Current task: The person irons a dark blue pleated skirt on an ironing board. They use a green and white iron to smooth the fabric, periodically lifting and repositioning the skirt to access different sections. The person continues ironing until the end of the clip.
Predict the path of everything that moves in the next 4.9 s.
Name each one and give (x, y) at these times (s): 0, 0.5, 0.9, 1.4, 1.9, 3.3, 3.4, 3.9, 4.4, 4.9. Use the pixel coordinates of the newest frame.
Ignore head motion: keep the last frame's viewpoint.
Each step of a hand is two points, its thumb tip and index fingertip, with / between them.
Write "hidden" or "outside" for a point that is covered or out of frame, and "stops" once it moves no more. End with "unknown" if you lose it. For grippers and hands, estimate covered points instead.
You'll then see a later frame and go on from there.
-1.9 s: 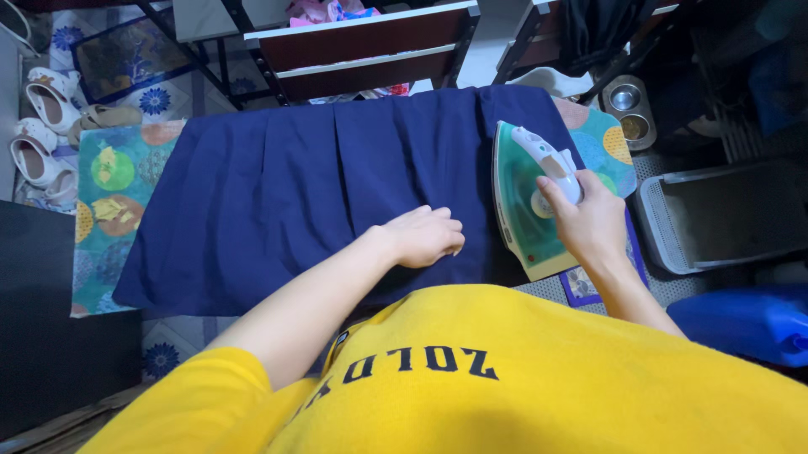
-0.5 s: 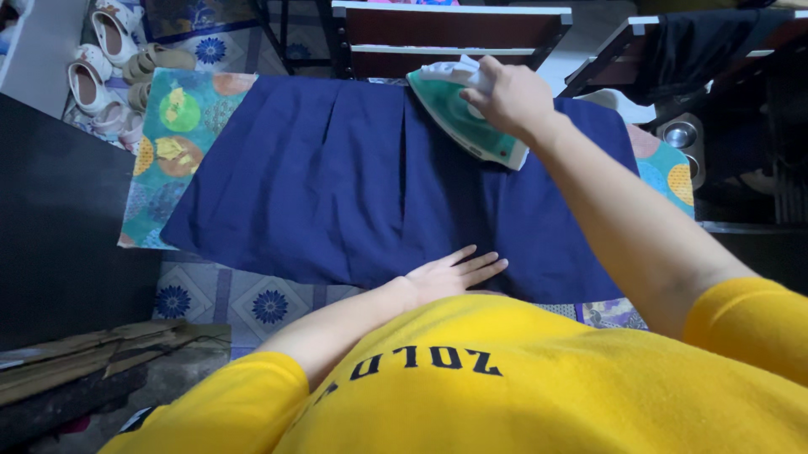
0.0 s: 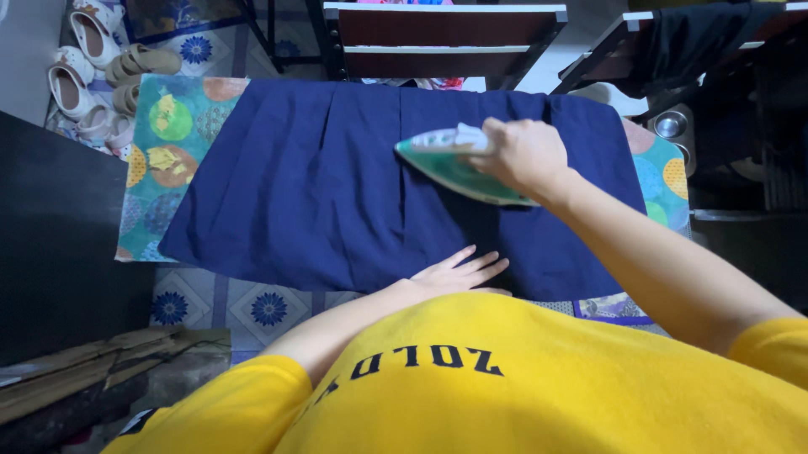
green and white iron: (467, 164) (462, 131) (463, 192) (456, 182) (461, 238) (446, 171) (447, 162) (449, 230) (444, 263) (444, 269)
left hand: (475, 306)/(508, 290) (481, 296)/(497, 276) (357, 202)/(349, 169) (355, 214)/(343, 175) (351, 213)/(342, 173) stops
right hand: (466, 162)/(492, 144) (458, 119)/(487, 102) (461, 192)/(492, 173) (452, 177)/(485, 160) (472, 256)/(483, 235) (449, 162)/(469, 158) (451, 153)/(466, 151) (460, 238)/(475, 226) (455, 288)/(476, 281) (460, 295)/(477, 289)

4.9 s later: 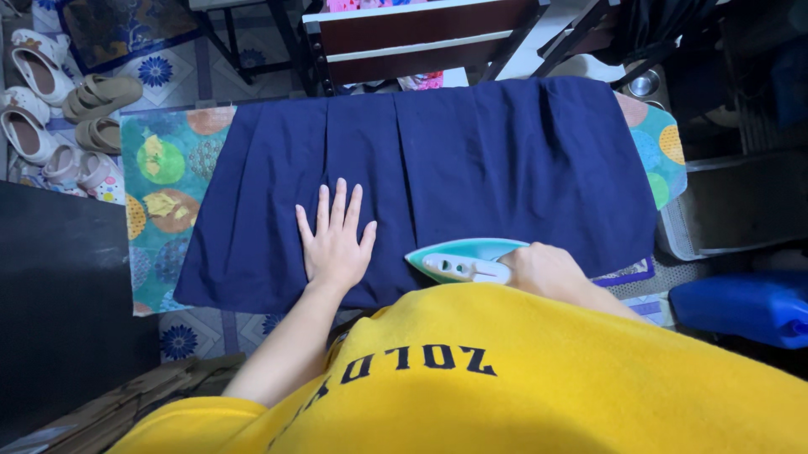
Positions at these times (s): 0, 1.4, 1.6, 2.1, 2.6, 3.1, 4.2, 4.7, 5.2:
green and white iron: (475, 264) (424, 175) (419, 160) (423, 183) (414, 216) (407, 237) (487, 180) (488, 189) (496, 182)
dark blue pleated skirt: (417, 192) (417, 192) (417, 192) (417, 192) (417, 192) (417, 192) (406, 187) stops
left hand: (372, 226)/(356, 186) (381, 246)/(352, 205) (381, 245)/(351, 206) (345, 241)/(322, 213) (326, 240)/(311, 219) (323, 242)/(308, 220) (326, 228)/(317, 229) (307, 157)/(299, 159) (316, 202)/(300, 206)
right hand: (495, 287)/(508, 278) (413, 179)/(438, 161) (408, 154)/(433, 137) (412, 185)/(433, 166) (410, 226)/(433, 206) (413, 253)/(422, 229) (484, 181)/(495, 159) (485, 194)/(497, 174) (491, 185)/(502, 170)

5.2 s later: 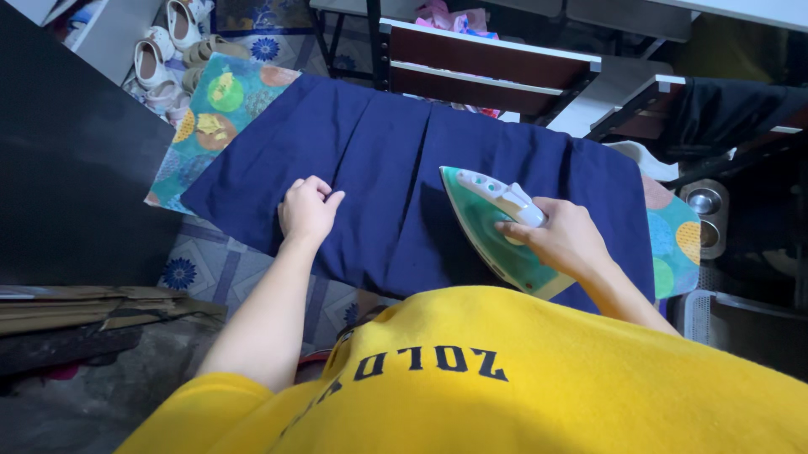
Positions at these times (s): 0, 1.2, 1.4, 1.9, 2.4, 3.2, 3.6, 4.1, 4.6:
green and white iron: (508, 227) (466, 165) (468, 165) (461, 151) (450, 168) (415, 224) (399, 248) (387, 263) (411, 158)
dark blue pleated skirt: (422, 195) (420, 208) (425, 208) (435, 207) (437, 205) (434, 198) stops
left hand: (341, 196)/(325, 195) (332, 238)/(322, 238) (334, 241)/(327, 242) (322, 259)/(321, 265) (342, 262)/(337, 262) (335, 267)/(336, 271) (334, 268)/(336, 273) (331, 277)/(318, 269) (276, 229)/(252, 231)
right hand: (501, 228)/(517, 219) (451, 144)/(480, 135) (451, 146)/(480, 137) (448, 128)/(473, 126) (431, 155)/(461, 144) (399, 224)/(426, 215) (393, 264)/(417, 237) (388, 285)/(405, 259) (406, 137)/(423, 145)

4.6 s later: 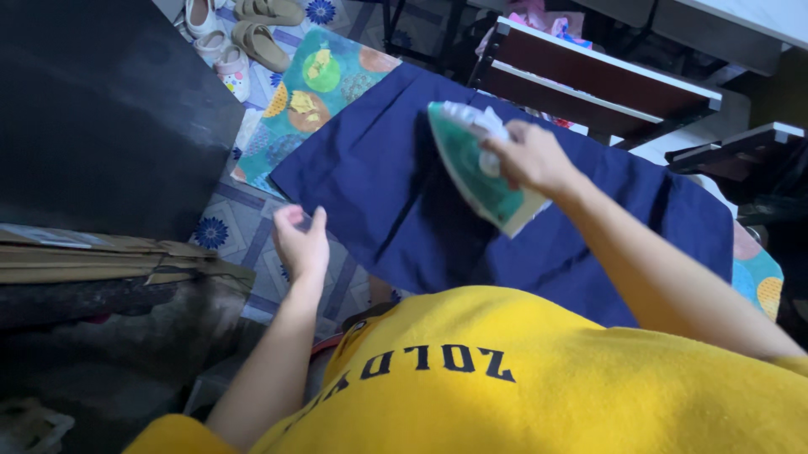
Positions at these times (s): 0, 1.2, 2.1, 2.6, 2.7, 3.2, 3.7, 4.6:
green and white iron: (482, 163) (424, 196) (385, 233) (395, 222) (389, 226) (412, 215) (459, 132) (396, 147)
left hand: (322, 207)/(297, 204) (312, 210)/(298, 206) (311, 212)/(303, 209) (310, 213)/(302, 211) (309, 213)/(301, 212) (310, 215)/(302, 211) (302, 188)/(276, 185) (284, 183)/(279, 187)
right hand: (485, 140)/(496, 152) (416, 189)/(431, 174) (377, 243)/(396, 215) (387, 220)/(412, 205) (380, 228)/(403, 211) (404, 207)/(427, 192) (451, 119)/(469, 102) (391, 141)/(395, 112)

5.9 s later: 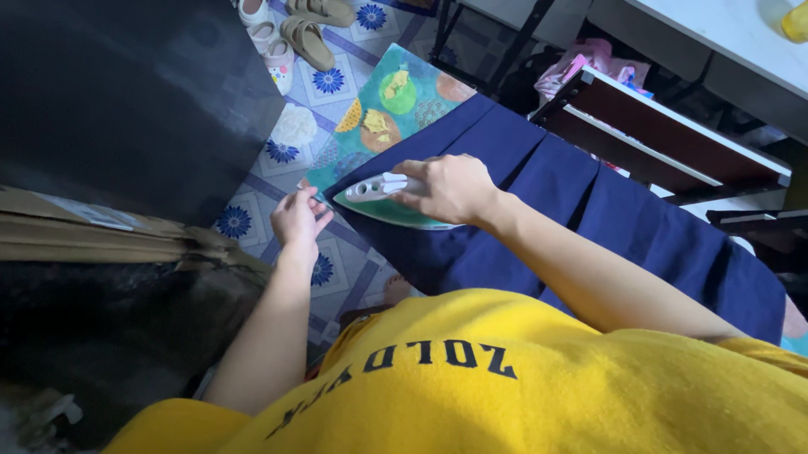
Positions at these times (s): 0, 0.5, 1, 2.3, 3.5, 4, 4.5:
green and white iron: (398, 199) (396, 207) (399, 211) (453, 175) (412, 224) (582, 206) (548, 204)
left hand: (309, 191)/(315, 190) (325, 188)/(316, 191) (338, 186)/(324, 184) (335, 194)/(326, 191) (337, 192)/(328, 189) (335, 197)/(332, 190) (383, 206)/(375, 194)
right hand: (396, 198)/(397, 170) (400, 208)/(401, 183) (396, 212)/(400, 189) (447, 164)/(459, 142) (410, 240)/(408, 202) (589, 175)/(617, 170) (551, 179)/(574, 168)

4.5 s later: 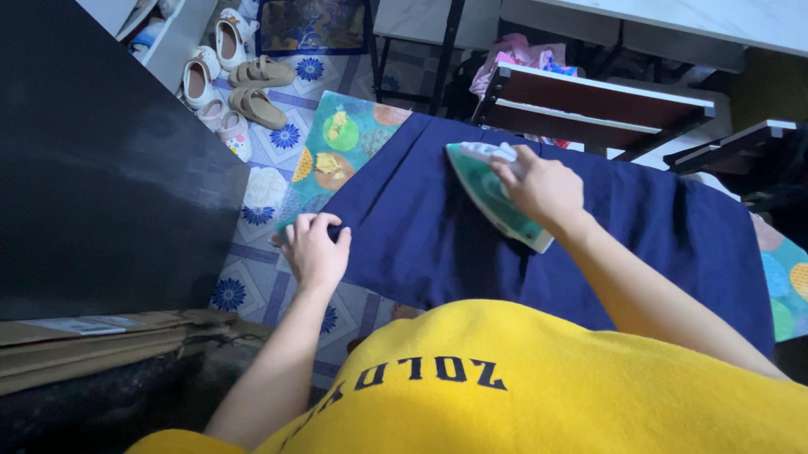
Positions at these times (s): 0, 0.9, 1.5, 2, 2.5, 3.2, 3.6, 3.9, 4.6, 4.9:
green and white iron: (500, 189) (443, 266) (440, 279) (565, 187) (537, 233) (534, 282) (547, 309) (553, 317) (548, 243) (522, 243)
left hand: (348, 233)/(338, 224) (335, 224)/(331, 226) (332, 219)/(328, 224) (364, 226)/(349, 212) (420, 240)/(388, 205) (423, 249)/(390, 205) (421, 249)/(386, 206) (418, 247)/(383, 204) (378, 247)/(313, 238) (369, 253)/(322, 256)
right hand: (494, 165)/(514, 149) (433, 276)/(447, 255) (431, 284)/(441, 263) (551, 168)/(586, 164) (522, 219)/(558, 225) (518, 290)/(546, 280) (534, 333)/(557, 311) (541, 344)/(562, 320) (551, 229)/(561, 211) (519, 223)/(531, 215)

